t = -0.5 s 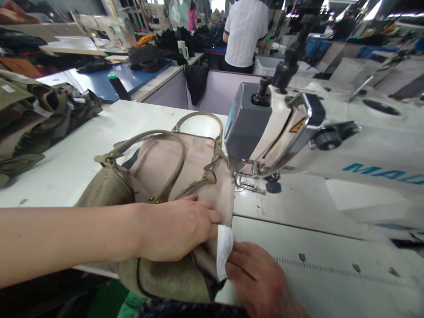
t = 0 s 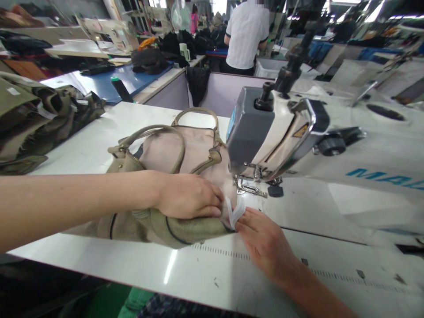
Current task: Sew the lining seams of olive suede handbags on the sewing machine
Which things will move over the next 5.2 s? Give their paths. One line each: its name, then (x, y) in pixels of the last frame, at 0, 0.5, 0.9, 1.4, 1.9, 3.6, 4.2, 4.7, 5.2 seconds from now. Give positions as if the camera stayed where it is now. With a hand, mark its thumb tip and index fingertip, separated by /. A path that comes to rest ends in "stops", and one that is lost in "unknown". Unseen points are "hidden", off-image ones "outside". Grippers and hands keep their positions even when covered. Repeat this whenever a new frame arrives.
olive suede handbag with beige lining: (169, 178) (151, 201) (144, 226) (142, 227) (139, 224) (148, 195) (153, 209) (156, 202) (158, 195)
right hand: (239, 226)/(224, 231) (237, 235)/(215, 227) (245, 248)/(227, 215) (234, 243)/(218, 233) (241, 240)/(219, 231) (198, 313)/(180, 307) (234, 244)/(228, 227) (227, 243)/(218, 247) (225, 244)/(214, 242)

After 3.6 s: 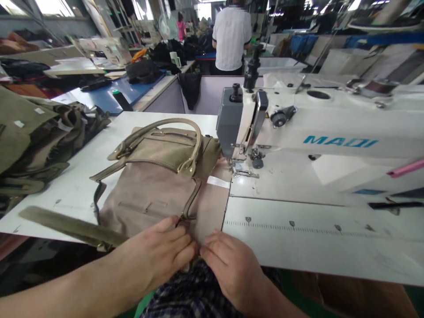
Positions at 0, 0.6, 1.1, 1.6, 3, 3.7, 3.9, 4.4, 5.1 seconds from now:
olive suede handbag with beige lining: (159, 181) (164, 190) (165, 185) (167, 181) (173, 168) (172, 178) (172, 178) (177, 167) (181, 147)
left hand: (171, 269)/(196, 247) (197, 282)/(193, 271) (214, 218)/(227, 195) (198, 195)/(213, 172) (206, 172)/(226, 165) (206, 223)/(221, 205) (207, 221)/(208, 220) (211, 209)/(222, 205) (218, 175)/(224, 173)
right hand: (206, 256)/(193, 258) (231, 213)/(225, 199) (225, 211)/(219, 217) (224, 213)/(215, 214) (232, 189)/(222, 187) (230, 215)/(220, 212) (228, 213)/(219, 213) (229, 210)/(220, 205) (233, 195)/(226, 180)

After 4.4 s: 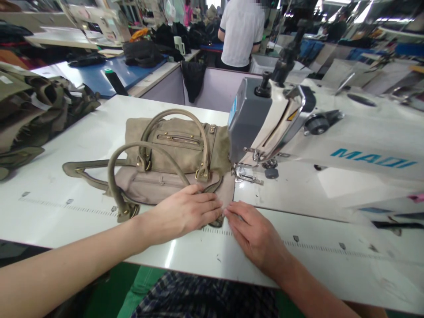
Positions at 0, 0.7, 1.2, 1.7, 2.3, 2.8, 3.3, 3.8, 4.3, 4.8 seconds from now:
olive suede handbag with beige lining: (176, 166) (182, 143) (182, 138) (68, 261) (111, 229) (94, 250) (97, 234) (91, 240) (105, 222) (114, 245)
left hand: (212, 217)/(223, 213) (220, 178)/(227, 176) (164, 169)/(158, 152) (143, 187)/(152, 179) (161, 246)/(167, 220) unknown
right hand: (232, 221)/(222, 214) (236, 202)/(229, 185) (242, 204)/(228, 187) (194, 193)/(179, 173) (217, 237)/(205, 219) (179, 242)/(167, 211) (191, 225)/(191, 191) (190, 236)/(183, 205) (183, 265)/(175, 273) (196, 262)/(177, 262)

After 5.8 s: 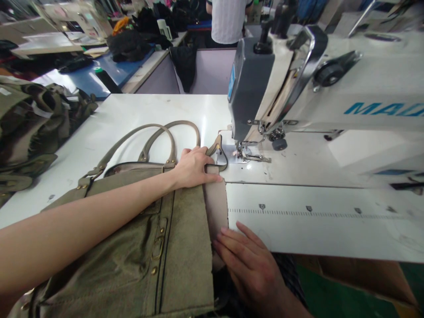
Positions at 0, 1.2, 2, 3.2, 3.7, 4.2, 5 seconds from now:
olive suede handbag with beige lining: (136, 237) (144, 220) (165, 192) (168, 176) (174, 172) (162, 212) (158, 221)
left hand: (222, 179)/(211, 170) (215, 158)/(208, 156) (232, 151)/(231, 146) (231, 142)/(232, 136) (213, 165)/(225, 167) unknown
right hand: (230, 257)/(214, 248) (228, 217)/(214, 210) (249, 206)/(231, 200) (249, 197)/(227, 187) (244, 203)/(222, 192) (255, 235)/(227, 225) (239, 241)/(234, 223)

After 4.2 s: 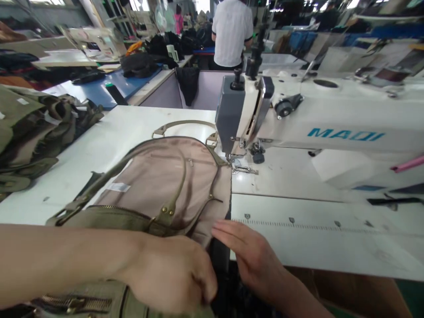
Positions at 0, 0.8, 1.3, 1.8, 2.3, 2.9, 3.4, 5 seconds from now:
olive suede handbag with beige lining: (149, 216) (144, 225) (142, 221) (150, 217) (146, 213) (147, 213) (148, 212) (153, 207)
right hand: (236, 243)/(210, 232) (219, 247)/(215, 229) (220, 250)/(206, 243) (225, 259)/(211, 248) (222, 257)/(210, 249) (223, 256)/(210, 246) (228, 262)/(210, 248) (230, 197)/(216, 187)

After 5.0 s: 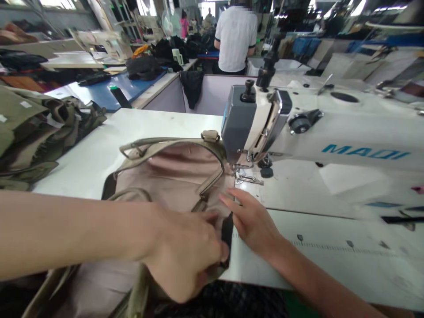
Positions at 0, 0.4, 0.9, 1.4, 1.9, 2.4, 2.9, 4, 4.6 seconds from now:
olive suede handbag with beige lining: (152, 221) (148, 221) (143, 225) (140, 230) (139, 234) (141, 230) (143, 231) (165, 187) (165, 204)
left hand: (203, 255)/(206, 251) (199, 209)/(213, 197) (199, 227)/(192, 223) (210, 220)/(199, 212) (215, 212)/(227, 197) (203, 211)/(228, 203) (205, 214)/(229, 202) (230, 249)/(213, 239) (210, 288)/(221, 275)
right hand: (234, 210)/(220, 199) (236, 226)/(222, 213) (231, 231)/(229, 199) (226, 242)/(204, 225) (229, 244)/(214, 239) (230, 254)/(214, 244) (232, 254)/(214, 245) (231, 212)/(220, 208) (234, 271)/(217, 263)

